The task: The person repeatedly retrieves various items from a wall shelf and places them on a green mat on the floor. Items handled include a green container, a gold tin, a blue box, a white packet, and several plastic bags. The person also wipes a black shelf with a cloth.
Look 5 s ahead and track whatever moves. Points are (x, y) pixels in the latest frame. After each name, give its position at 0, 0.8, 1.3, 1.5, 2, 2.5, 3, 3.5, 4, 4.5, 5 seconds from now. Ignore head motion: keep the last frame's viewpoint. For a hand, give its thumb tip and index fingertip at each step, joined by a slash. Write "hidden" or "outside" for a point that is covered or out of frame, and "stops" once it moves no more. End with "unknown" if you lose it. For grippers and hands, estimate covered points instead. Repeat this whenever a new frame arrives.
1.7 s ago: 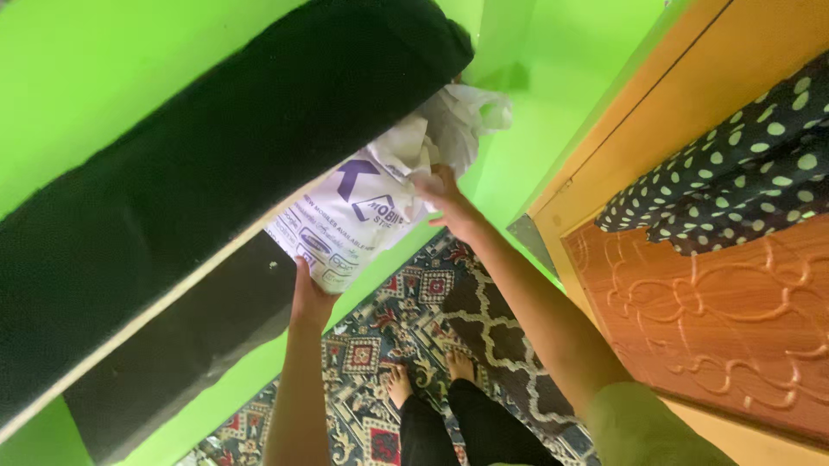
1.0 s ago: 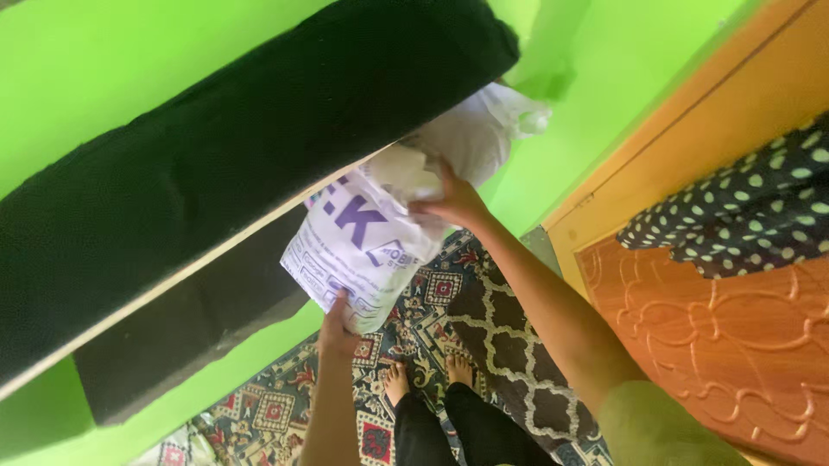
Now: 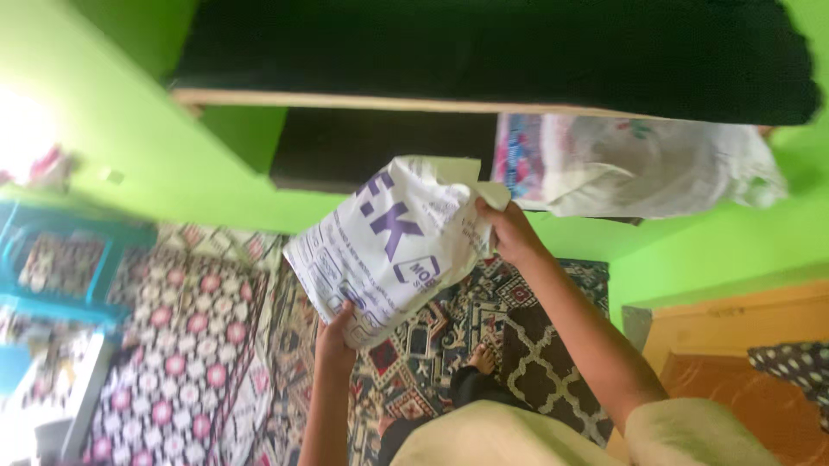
white F.K Mobile bag with purple print: (394, 246) outside outside outside outside outside outside outside outside outside outside
left hand: (348, 306)/(345, 292) outside outside outside outside outside outside outside outside outside outside
right hand: (480, 204)/(475, 199) (73, 351)/(73, 343) outside outside outside outside outside outside outside outside outside

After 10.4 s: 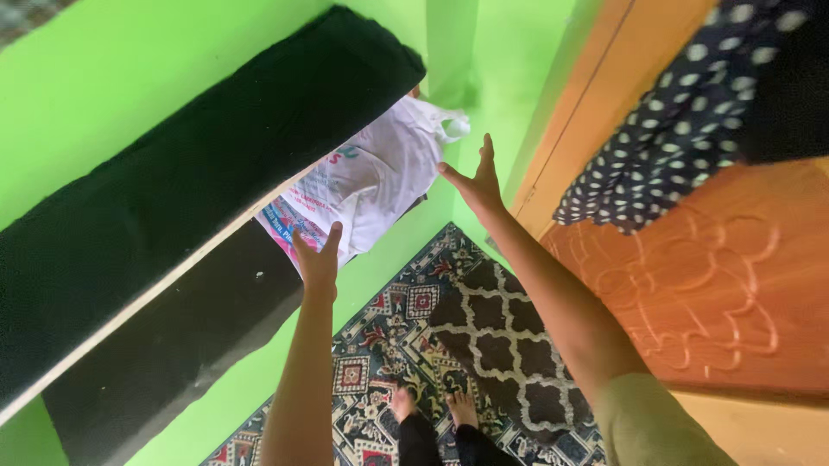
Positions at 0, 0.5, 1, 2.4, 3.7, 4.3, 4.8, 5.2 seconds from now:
white Dubai Bakers bag with green and red print: (367, 172) (385, 197) (387, 198) (339, 338) outside hidden hidden hidden
left hand: (340, 223)/(293, 227) (335, 204)/(303, 203) (336, 207)/(331, 204) (312, 426)/(282, 407) outside unknown
right hand: (439, 167)/(489, 135) (423, 164)/(469, 147) (425, 172)/(456, 158) (427, 293)/(415, 267) outside outside unknown

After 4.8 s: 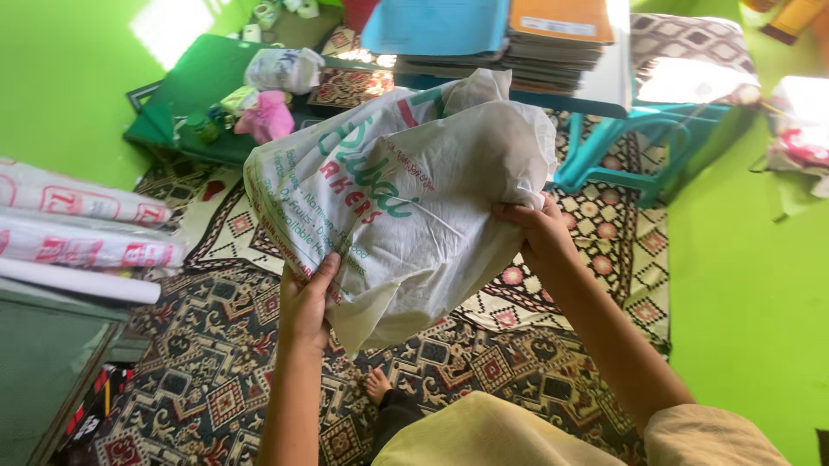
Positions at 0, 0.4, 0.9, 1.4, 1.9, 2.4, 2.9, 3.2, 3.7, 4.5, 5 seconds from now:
white Dubai Bakers bag with green and red print: (399, 205) (276, 153) (233, 87) (203, 45) (130, 10) outside (143, 16) (167, 46) (177, 69) (173, 74) (177, 78)
left hand: (332, 257)/(318, 233) (262, 229)/(252, 218) (238, 174)/(229, 172) (208, 138)/(186, 138) (117, 90)/(114, 89) (47, 18)/(58, 23) (122, 84)/(122, 87) (167, 116)/(158, 118) (189, 135)/(176, 140) (200, 147)/(195, 166) (202, 142)/(170, 154)
right hand: (500, 208)/(505, 188) (412, 168)/(418, 152) (365, 116)/(366, 104) (321, 76)/(321, 63) (238, 35)/(245, 30) outside (226, 39)/(230, 38) (248, 74)/(250, 73) (245, 88)/(243, 84) (220, 94)/(221, 85) (238, 100)/(252, 85)

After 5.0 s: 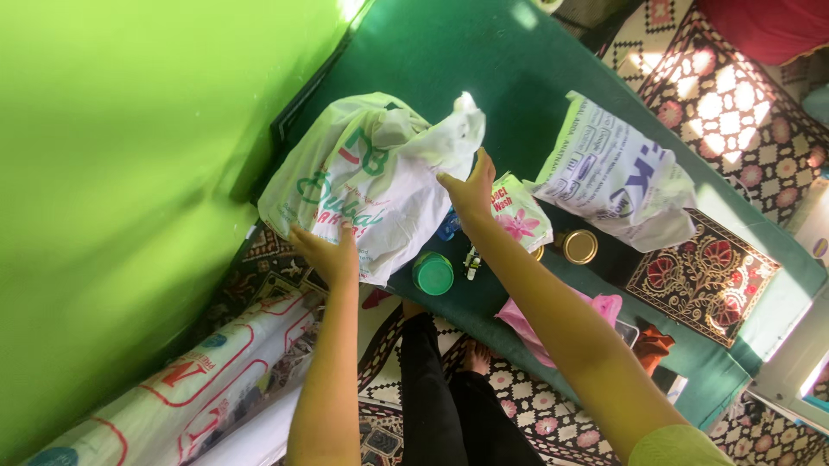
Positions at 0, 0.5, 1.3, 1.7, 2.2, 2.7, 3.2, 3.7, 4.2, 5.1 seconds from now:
white Dubai Bakers bag with green and red print: (365, 184) (411, 286) stops
left hand: (347, 224)/(289, 224) (431, 252)/(378, 218) outside outside outside outside outside outside outside outside
right hand: (440, 176)/(480, 148) (467, 263)/(503, 220) outside outside outside outside outside outside outside outside

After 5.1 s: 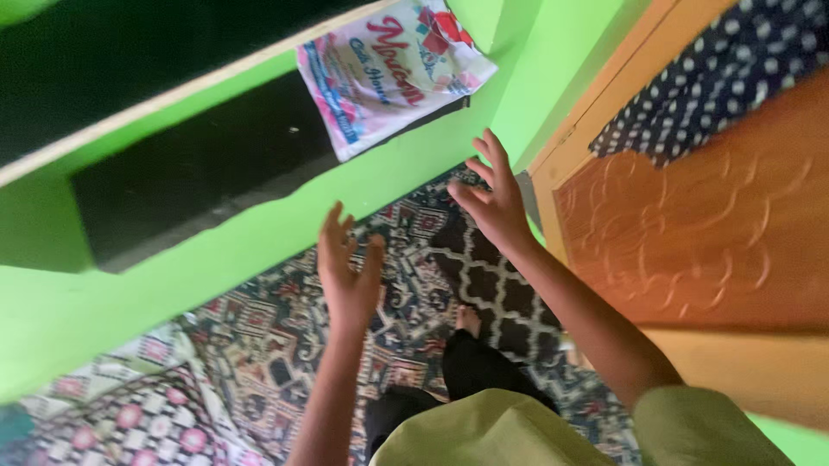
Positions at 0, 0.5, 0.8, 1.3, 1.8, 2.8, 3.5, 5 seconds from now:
pink and blue Modern Cloth House bag: (389, 73) (389, 73) (376, 85) (397, 93) (404, 97) (304, 244) outside outside
left hand: (374, 235)/(334, 200) (353, 144)/(310, 143) (340, 138)/(296, 153) (324, 121)/(336, 148) (347, 137)/(333, 128) (321, 359)/(301, 344) outside outside
right hand: (451, 184)/(484, 130) (418, 92)/(451, 70) (410, 89)/(444, 96) (398, 75)/(412, 75) (413, 84)/(407, 85) (380, 217)/(359, 210) outside outside

